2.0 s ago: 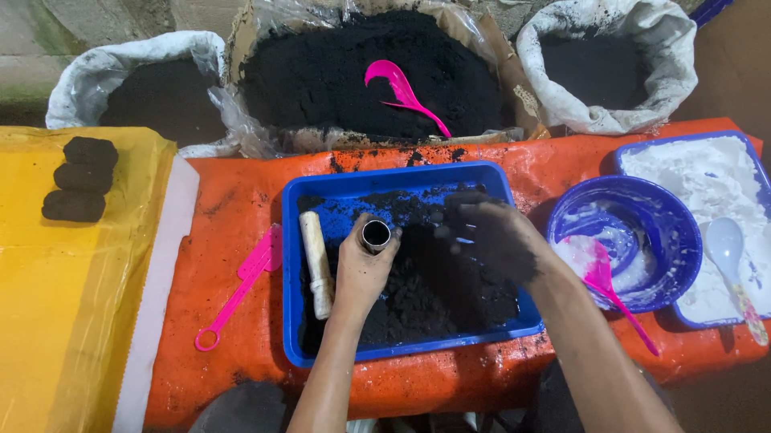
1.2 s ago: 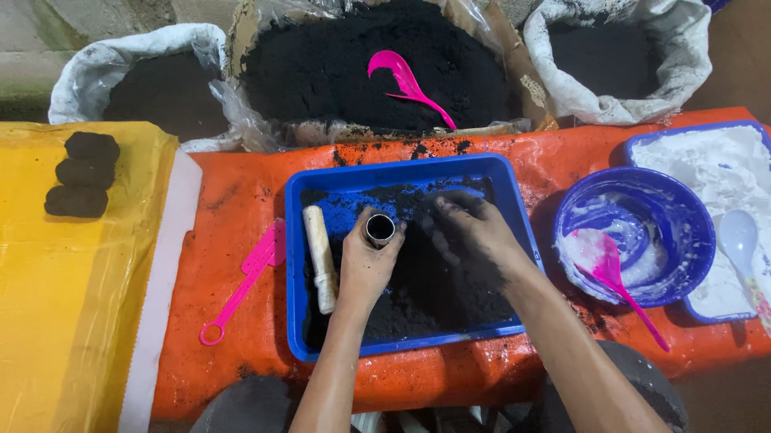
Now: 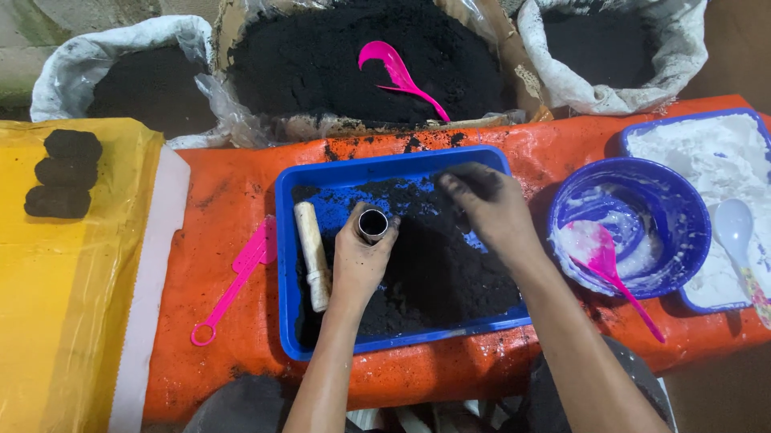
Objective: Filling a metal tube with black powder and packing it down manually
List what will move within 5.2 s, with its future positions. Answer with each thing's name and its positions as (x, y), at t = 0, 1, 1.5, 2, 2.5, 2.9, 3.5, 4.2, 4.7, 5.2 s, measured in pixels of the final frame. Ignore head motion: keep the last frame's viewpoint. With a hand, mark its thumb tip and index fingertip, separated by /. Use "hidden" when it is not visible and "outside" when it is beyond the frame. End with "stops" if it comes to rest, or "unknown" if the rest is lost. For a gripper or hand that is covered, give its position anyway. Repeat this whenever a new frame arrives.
pale wooden plunger: (312, 256) (312, 256) (312, 256) (312, 256) (312, 256) (312, 256) (312, 256) (312, 256) (312, 256) (324, 298)
damp black powder mixture: (428, 271) (427, 272) (428, 270) (432, 270) (432, 270) (415, 286) stops
right hand: (440, 187)/(441, 180) (498, 269)/(487, 245) (472, 265)/(475, 240) (457, 245)/(455, 237) (444, 223)/(446, 208) (382, 242)/(376, 198) (402, 261)/(402, 236) (375, 251)/(386, 239) (376, 262)/(388, 237) (320, 259)/(318, 234)

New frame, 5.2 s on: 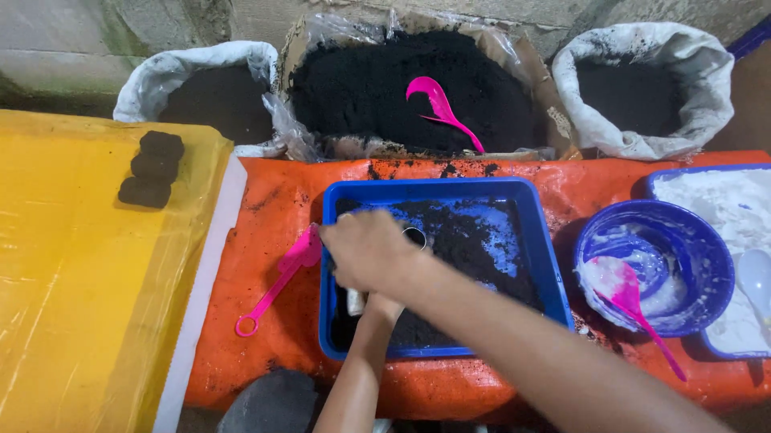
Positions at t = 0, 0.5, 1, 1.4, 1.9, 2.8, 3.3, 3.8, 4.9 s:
pale wooden plunger: (355, 298) (326, 184) (441, 210) (426, 223) (425, 218) (408, 231) (400, 212) (404, 228) (405, 221)
left hand: (430, 233)/(419, 235) (431, 239)/(424, 225) (429, 242)/(420, 234) (429, 239)/(423, 232) (427, 240)/(418, 235) (431, 234)/(421, 212) (430, 240)/(420, 245) (418, 247)/(406, 263) (426, 240)/(421, 245)
right hand: (356, 261)/(356, 238) (320, 196)/(345, 151) (452, 215)/(446, 153) (442, 237)/(413, 182) (451, 211)/(434, 211) (407, 251)/(411, 220) (347, 203)/(345, 182) (387, 196)/(404, 229) (393, 190)/(396, 196)

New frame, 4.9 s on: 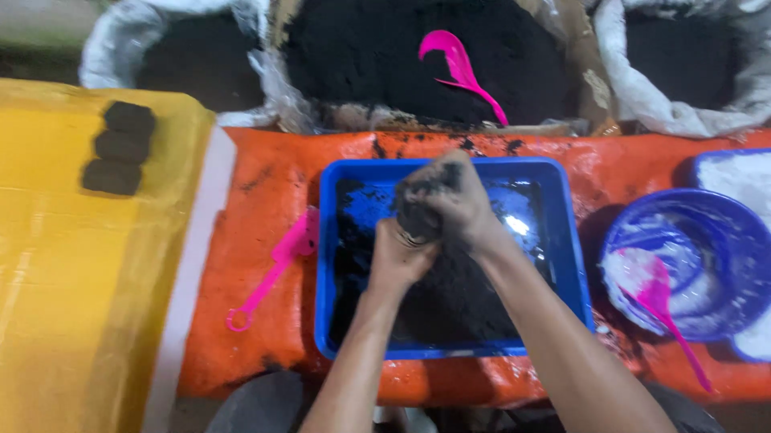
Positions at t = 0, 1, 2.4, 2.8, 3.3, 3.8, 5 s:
shiny metal tube: (411, 238) hidden hidden hidden (433, 222) (448, 252) (423, 279)
pale wooden plunger: (416, 221) hidden hidden hidden (508, 219) (533, 293) (452, 359)
left hand: (437, 237)/(432, 243) (452, 231)/(444, 237) (425, 239)/(424, 250) (415, 266)/(402, 246) (409, 254)/(384, 216) (409, 226)/(392, 216) (430, 236)/(435, 224)
right hand: (403, 190)/(406, 195) (391, 185)/(413, 234) (390, 207)/(427, 233) (396, 196)/(404, 238) (646, 162)/(593, 216) (581, 267)/(573, 269) (450, 381)/(460, 340)

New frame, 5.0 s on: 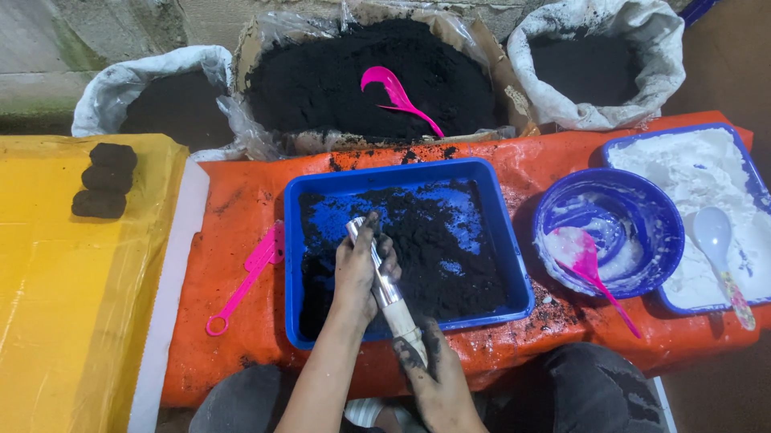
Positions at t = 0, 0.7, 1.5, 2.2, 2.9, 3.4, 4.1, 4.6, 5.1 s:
shiny metal tube: (372, 262) (387, 270) (397, 281) (414, 288) (426, 298) (432, 298) (419, 293) (416, 293) (430, 288)
pale wooden plunger: (405, 330) (411, 339) (420, 346) (428, 359) (432, 350) (438, 352) (434, 349) (431, 346) (450, 341)
pressed black briquette: hidden hidden hidden hidden (415, 237) (415, 239) (403, 235) (397, 230) (374, 221)
left hand: (373, 224)/(378, 215) (395, 240)/(404, 244) (407, 256)/(416, 260) (429, 266)/(427, 272) (439, 274)/(447, 279) (447, 277)/(451, 284) (405, 236)/(413, 227) (401, 233)/(406, 219) (386, 225)/(386, 212)
right hand: (401, 345)/(414, 315) (404, 349)/(402, 343) (400, 360)/(418, 370) (414, 372)/(420, 377) (410, 359)/(422, 359) (414, 353)/(420, 351) (414, 352)/(428, 354) (411, 353)/(430, 355) (430, 348)/(434, 338)

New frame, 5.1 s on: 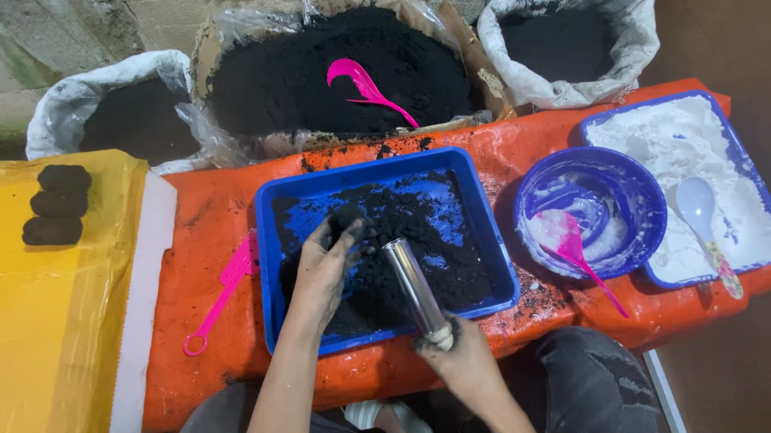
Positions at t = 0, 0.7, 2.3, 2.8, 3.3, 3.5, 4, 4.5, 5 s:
shiny metal tube: (413, 286) (427, 276) (374, 219) (374, 219) (374, 219) (374, 219) (374, 223) (314, 230) (271, 213)
pale wooden plunger: (440, 337) (452, 325) (418, 252) (418, 252) (418, 252) (418, 252) (414, 250) (355, 292) (349, 284)
pressed black briquette: (347, 223) (359, 243) (380, 258) (377, 255) (375, 253) (369, 250) (361, 250) (369, 268) (369, 268)
left hand: (359, 226)/(359, 212) (370, 233)/(381, 231) (392, 255)/(374, 247) (377, 262)/(377, 255) (392, 253)/(366, 237) (381, 266)/(354, 235) (376, 251)/(359, 236) (299, 216)/(319, 217) (272, 210)/(289, 210)
right hand: (417, 348)/(422, 337) (430, 333)/(433, 322) unknown

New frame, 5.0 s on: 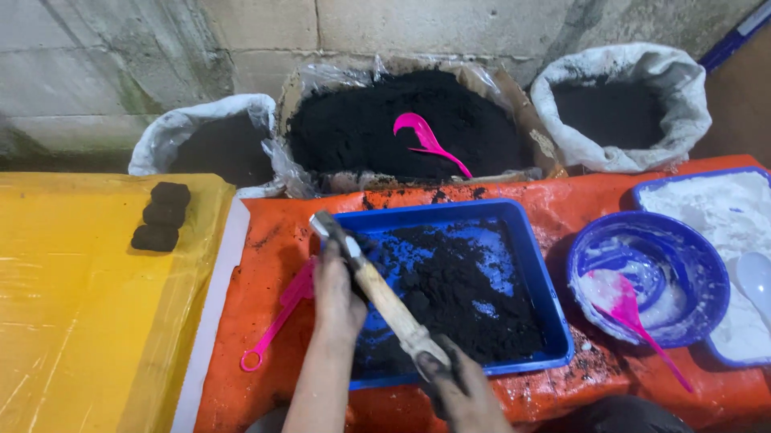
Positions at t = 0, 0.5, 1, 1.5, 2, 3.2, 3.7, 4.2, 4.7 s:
shiny metal tube: (337, 239) (282, 193) (280, 190) (279, 194) (284, 197) (300, 195) (309, 204) (283, 198) (280, 194)
pale wooden plunger: (396, 315) (321, 287) (320, 284) (322, 283) (323, 286) (328, 290) (322, 307) (311, 299) (313, 297)
damp black powder mixture: (448, 292) (443, 281) (440, 284) (442, 294) (439, 295) (434, 277) (454, 292) (440, 286) (446, 298)
left hand: (336, 237)/(351, 239) (298, 222)/(315, 231) (298, 222)/(312, 226) (295, 221)/(310, 231) (297, 222)/(316, 237) (320, 228)/(324, 232) (332, 246)/(319, 240) (308, 233)/(303, 239) (307, 228)/(300, 238)
right hand: (417, 355)/(416, 333) (357, 265)/(346, 234) (357, 310)/(345, 305) (369, 372)/(364, 364) (379, 416)/(340, 387) (417, 335)/(410, 327) (377, 311)/(373, 264) (425, 351)/(411, 333) (343, 338)/(333, 309)

